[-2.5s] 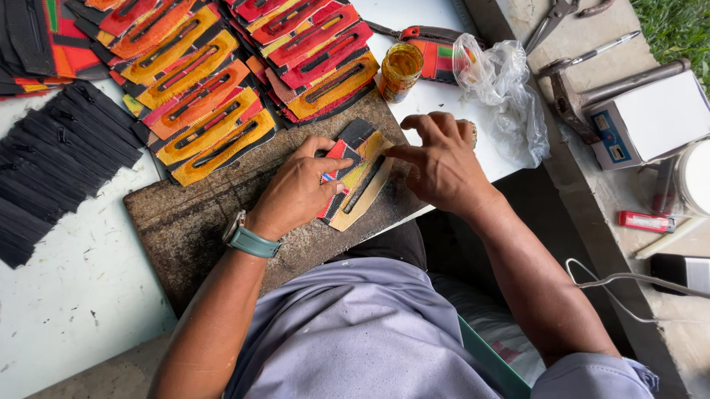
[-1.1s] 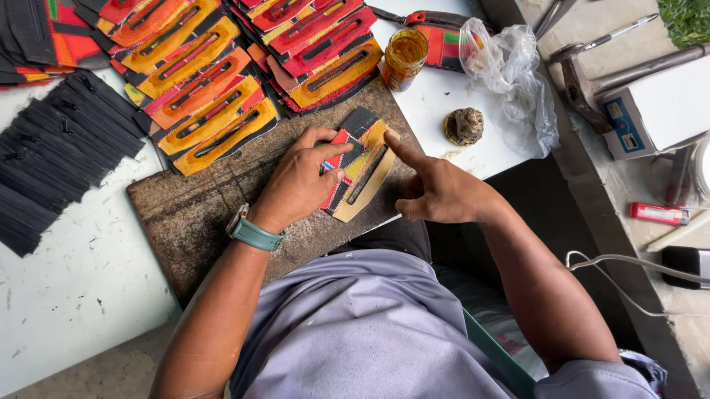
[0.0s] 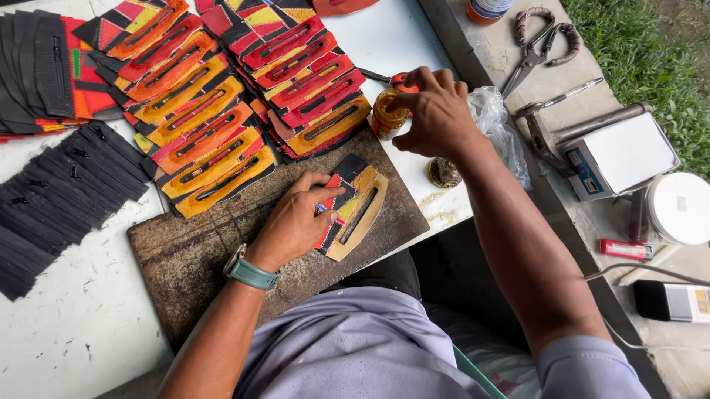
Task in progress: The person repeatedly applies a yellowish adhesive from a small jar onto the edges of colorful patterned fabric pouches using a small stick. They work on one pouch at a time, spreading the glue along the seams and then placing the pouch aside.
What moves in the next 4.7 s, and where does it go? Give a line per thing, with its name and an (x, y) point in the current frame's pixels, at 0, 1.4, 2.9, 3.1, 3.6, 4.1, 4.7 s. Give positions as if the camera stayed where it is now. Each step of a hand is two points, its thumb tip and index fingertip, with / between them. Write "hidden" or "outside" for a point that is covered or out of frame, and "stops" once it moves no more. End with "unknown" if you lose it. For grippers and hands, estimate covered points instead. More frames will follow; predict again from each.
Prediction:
right hand: (404, 144)/(392, 111) (383, 282)/(340, 227) (420, 137)/(410, 95) (407, 143)/(392, 108) (425, 135)/(404, 101) (401, 253)/(384, 178) (394, 270)/(369, 205)

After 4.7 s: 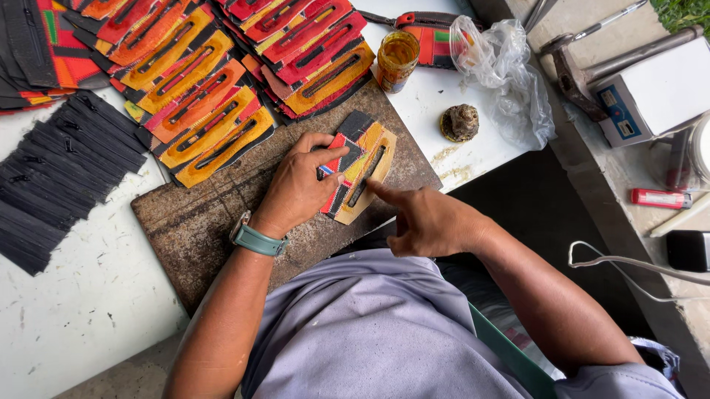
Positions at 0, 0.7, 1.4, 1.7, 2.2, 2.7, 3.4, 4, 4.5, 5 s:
right hand: (400, 234)/(373, 167) (387, 238)/(365, 194) (386, 229)/(352, 198) (389, 220)/(365, 196) (413, 201)/(379, 174) (416, 187)/(384, 164) (397, 176)/(372, 150) (417, 187)/(385, 164) (402, 189)/(373, 175) (418, 170)/(388, 139)

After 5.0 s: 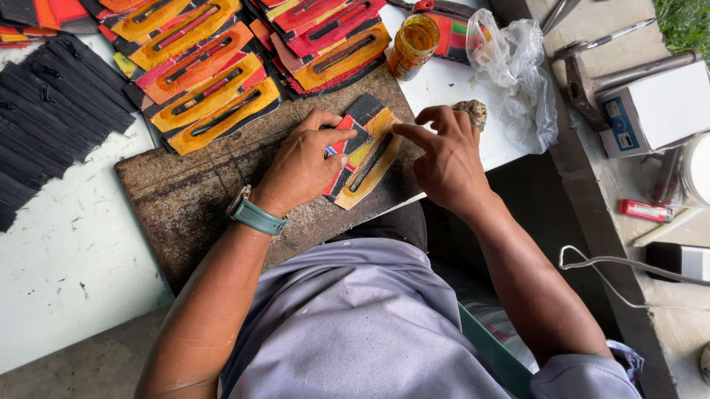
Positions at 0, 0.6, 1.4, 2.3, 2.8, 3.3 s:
patchwork pouch panel with tan slotted edge: (362, 152) (361, 150) (363, 153) (363, 148) (348, 144) outside
left hand: (343, 160)/(354, 132) (341, 158)/(353, 132) (342, 161)/(351, 134) (342, 160)/(352, 134) (322, 171)/(303, 98) outside
right hand: (424, 163)/(398, 128) (377, 211)/(352, 193) (393, 203)/(365, 188) (380, 192)/(357, 171) (440, 154)/(432, 117) (413, 164)/(407, 129)

